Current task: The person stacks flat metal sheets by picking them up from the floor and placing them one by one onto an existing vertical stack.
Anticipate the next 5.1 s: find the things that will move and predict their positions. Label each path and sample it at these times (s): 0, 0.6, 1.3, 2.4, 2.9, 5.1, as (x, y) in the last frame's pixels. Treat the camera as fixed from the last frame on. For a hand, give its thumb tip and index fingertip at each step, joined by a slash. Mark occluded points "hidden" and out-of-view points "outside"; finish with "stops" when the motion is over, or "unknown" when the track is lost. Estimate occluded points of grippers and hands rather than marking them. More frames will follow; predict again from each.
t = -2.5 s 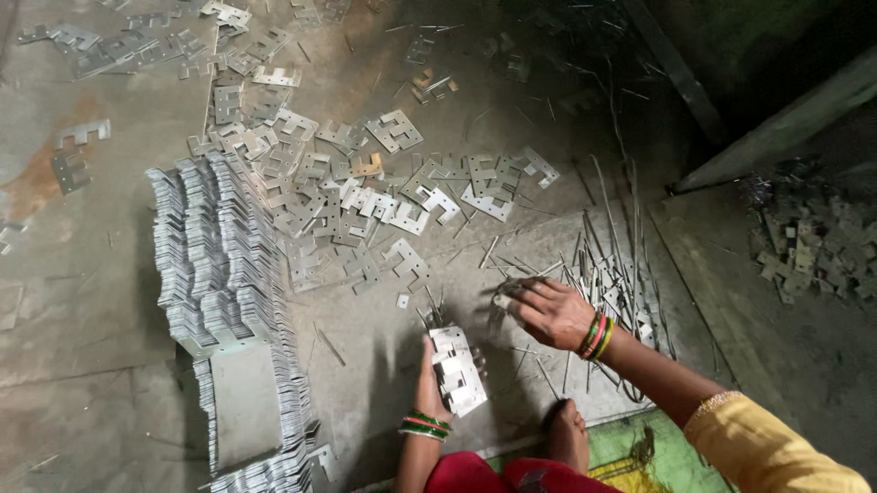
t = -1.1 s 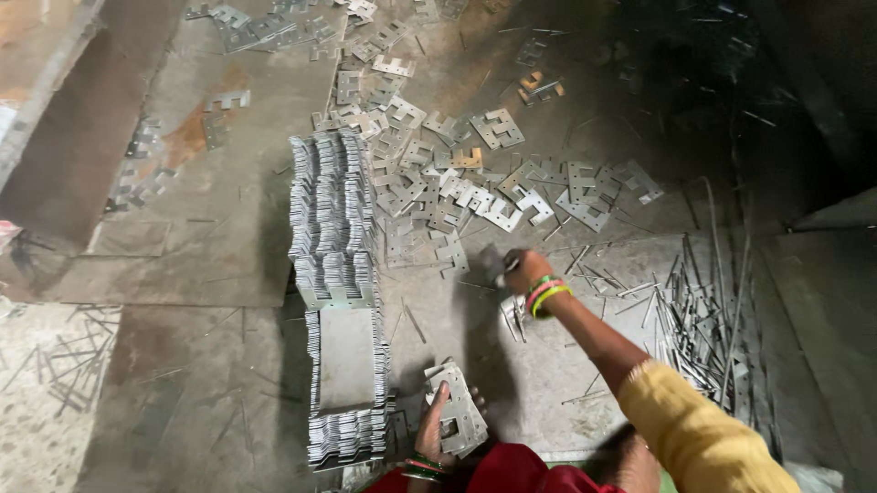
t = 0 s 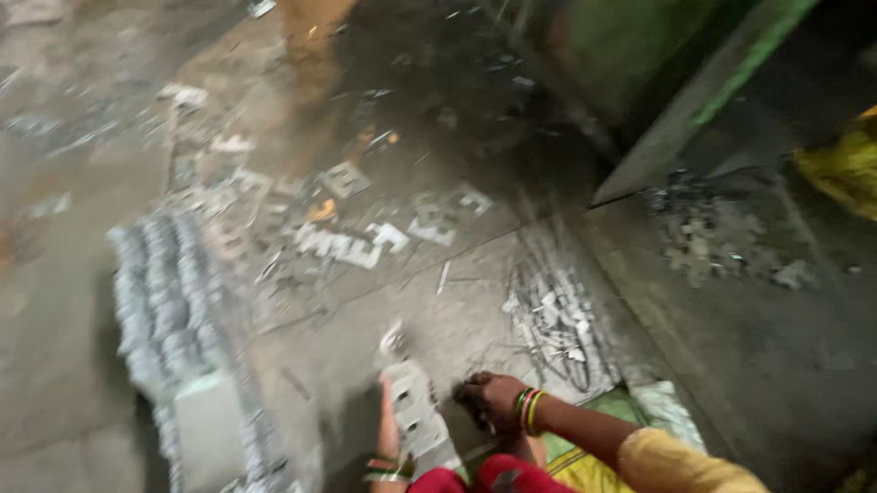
bundle of E-shaped metal sheets: (418, 418) (456, 404) (449, 416) (442, 413) (432, 409) hidden
long bent metal rod: (548, 274) (548, 274) (548, 274) (548, 274) (548, 274) (506, 207)
left hand: (384, 382)/(412, 374) (446, 416)/(443, 395) (437, 405)/(431, 387) unknown
right hand: (484, 412)/(462, 389) (481, 408)/(469, 355) (495, 366)/(485, 313) (463, 407)/(452, 391) (452, 410)/(437, 367) (514, 285)/(534, 260)

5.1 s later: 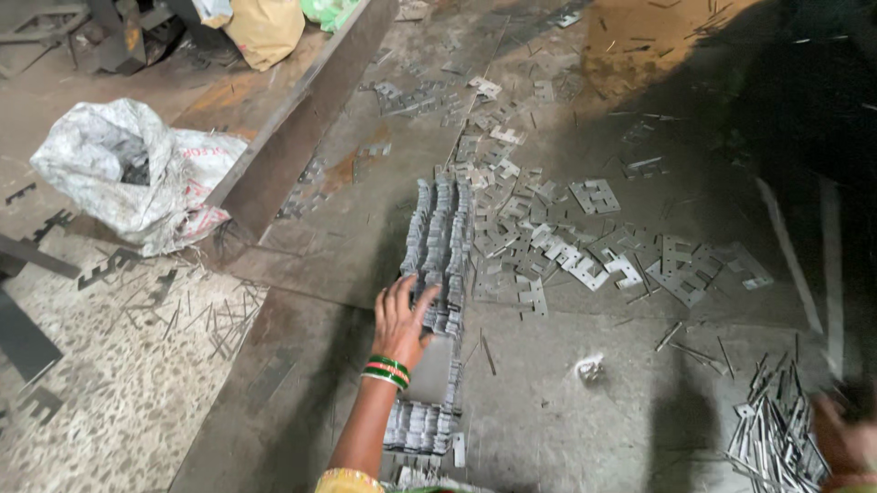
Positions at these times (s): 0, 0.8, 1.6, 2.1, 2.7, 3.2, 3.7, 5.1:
long bent metal rod: (811, 281) (496, 163) (504, 199) (647, 303) (621, 322) (599, 334) (654, 277) (698, 306)
loose pile of E-shaped metal sheets: (575, 240) (575, 240) (593, 238) (607, 263) (616, 267) (628, 276) (630, 282) (631, 285)
single E-shaped metal sheet: hidden (447, 167) (447, 167) (447, 167) (499, 223) stops
left hand: (431, 336)/(429, 287) (447, 347)/(425, 278) (451, 338)/(427, 271) (448, 336)/(427, 271) (464, 344)/(442, 281) (553, 446)/(551, 415) (537, 425)/(531, 397) (538, 406)/(531, 388)
right hand: (787, 376)/(837, 361) (516, 209)/(517, 197) (562, 255)/(560, 240) (691, 364)/(692, 344) (671, 373)/(670, 352) (680, 374)/(667, 355) (689, 307)/(690, 297) (737, 354)/(752, 343)

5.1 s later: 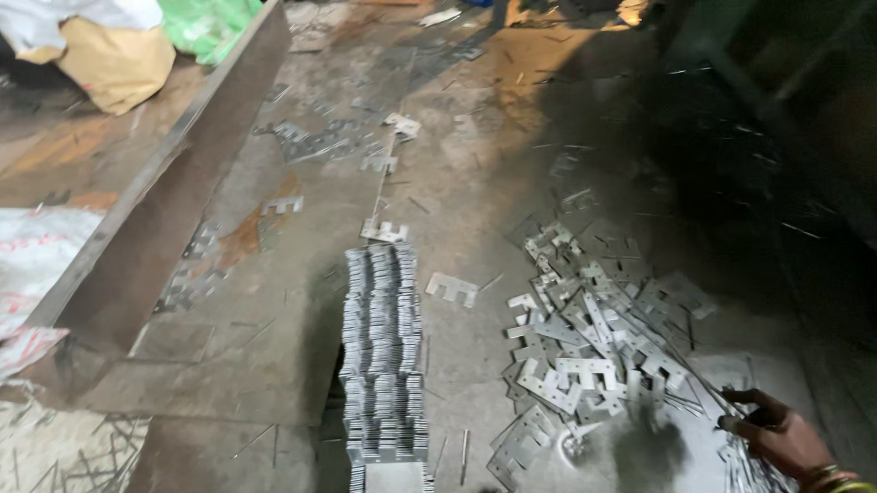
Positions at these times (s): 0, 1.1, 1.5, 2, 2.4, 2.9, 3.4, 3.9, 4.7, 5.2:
long bent metal rod: (660, 345) (637, 321) (700, 425) (790, 300) (754, 248) (683, 229) (669, 405) (549, 345) (658, 337) (674, 446)
loose pile of E-shaped metal sheets: (589, 329) (580, 316) (593, 340) (592, 332) (592, 332) (590, 332) (590, 343) (592, 350) (596, 357) (607, 371)
left hand: outside/(520, 483) outside/(523, 484) outside outside (527, 487)/(520, 478) (523, 489)/(518, 483) outside outside outside outside
right hand: (722, 405)/(728, 387) (688, 373)/(678, 354) (722, 492)/(730, 466) (789, 350)/(791, 349) (758, 311)/(773, 304) (699, 286)/(710, 282) outside/(708, 475) (588, 407)/(587, 377) (701, 406)/(706, 377) outside

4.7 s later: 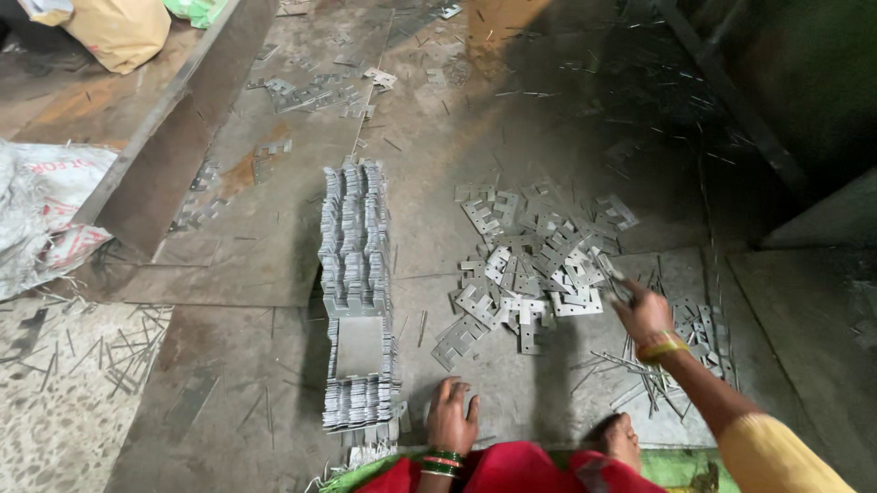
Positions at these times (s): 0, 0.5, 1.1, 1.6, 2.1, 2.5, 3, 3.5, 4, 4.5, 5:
long bent metal rod: (586, 251) (589, 332) (554, 268) (663, 327) (674, 281) stops
bundle of E-shaped metal sheets: hidden hidden hidden hidden hidden (503, 353) (477, 365) (492, 375) (504, 389) (490, 393) (476, 388)
loose pile of E-shaped metal sheets: (534, 267) (542, 277) (544, 273) (560, 276) stops
left hand: (476, 397)/(468, 387) (479, 396)/(470, 385) (469, 400)/(461, 391) (505, 391)/(493, 380) (481, 364)/(475, 336) (490, 380)/(482, 360) (460, 354)/(467, 350) (494, 365)/(487, 353) (494, 371)/(486, 367) (478, 367)/(475, 358) (453, 360)/(474, 357)
right hand: (612, 301)/(621, 281) (615, 394)/(624, 373) (574, 307)/(580, 291) (693, 406)/(698, 379) (628, 366)/(632, 351) (546, 379)/(521, 370) (564, 349)/(543, 338) (589, 355)/(576, 327) (553, 372)/(554, 349) (534, 369)/(534, 356) (553, 372)/(547, 365)

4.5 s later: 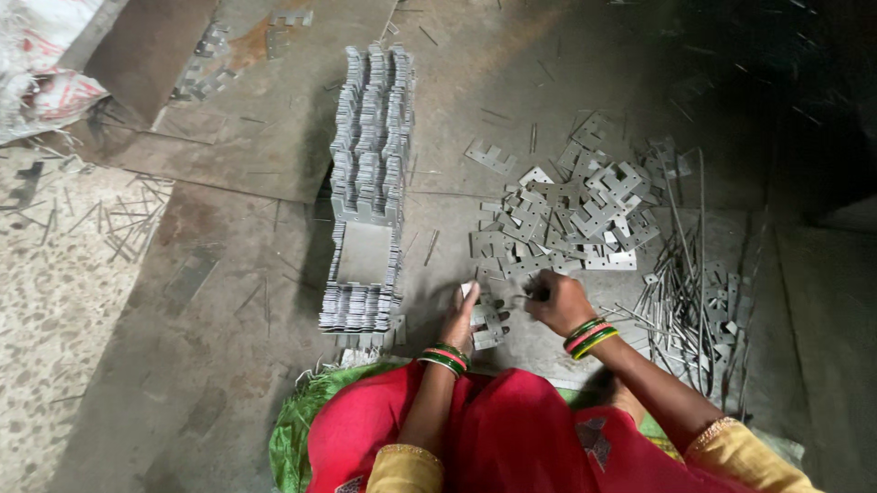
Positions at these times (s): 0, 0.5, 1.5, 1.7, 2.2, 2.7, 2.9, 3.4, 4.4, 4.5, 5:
bundle of E-shaped metal sheets: (484, 316) (471, 310) (465, 309) (477, 311) (493, 303) (489, 302) (488, 304) (484, 301) (472, 292) (472, 293) (481, 300)
left hand: (476, 290)/(475, 281) (453, 280)/(474, 281) (431, 286)/(458, 280) (447, 279)/(487, 284) (471, 272)/(501, 283) (462, 270)/(494, 271) (463, 274)/(493, 275) (454, 273)/(488, 277) (445, 269)/(478, 268) (438, 267)/(473, 262) (443, 268)/(489, 270)
right hand: (533, 302)/(535, 289) (550, 307)/(546, 300) (529, 279)/(520, 260) (607, 234)/(597, 211) (575, 273)/(563, 259) (584, 267)/(573, 244) (577, 262)/(569, 244) (563, 218)/(575, 202) (562, 273)/(539, 257) (568, 275)/(547, 265) (534, 259)/(513, 242)

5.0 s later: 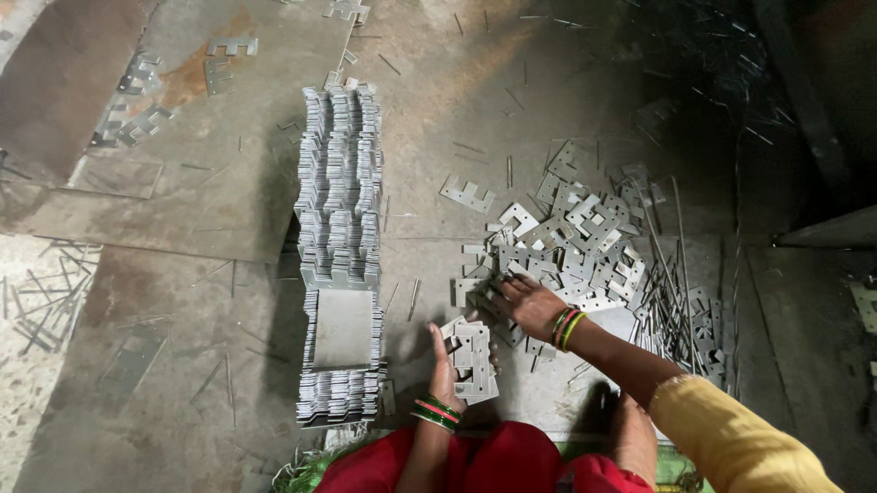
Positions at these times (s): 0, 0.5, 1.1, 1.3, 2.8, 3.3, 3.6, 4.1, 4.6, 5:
left hand: (425, 328)/(475, 324) (423, 327)/(467, 323) (438, 322)/(473, 330) (436, 328)/(475, 332) (452, 335)/(469, 333) (437, 330)/(474, 333) (442, 332)/(464, 333) (433, 329)/(465, 315) (435, 327)/(476, 330) (441, 330)/(465, 331)
right hand: (520, 307)/(496, 289) (529, 301)/(501, 286) (538, 310)/(520, 305) (531, 303)/(534, 277) (547, 358)/(549, 328) (532, 322)/(532, 295) (548, 323)/(544, 310) (554, 304)/(526, 293) (534, 341)/(517, 323) (536, 330)/(524, 309)

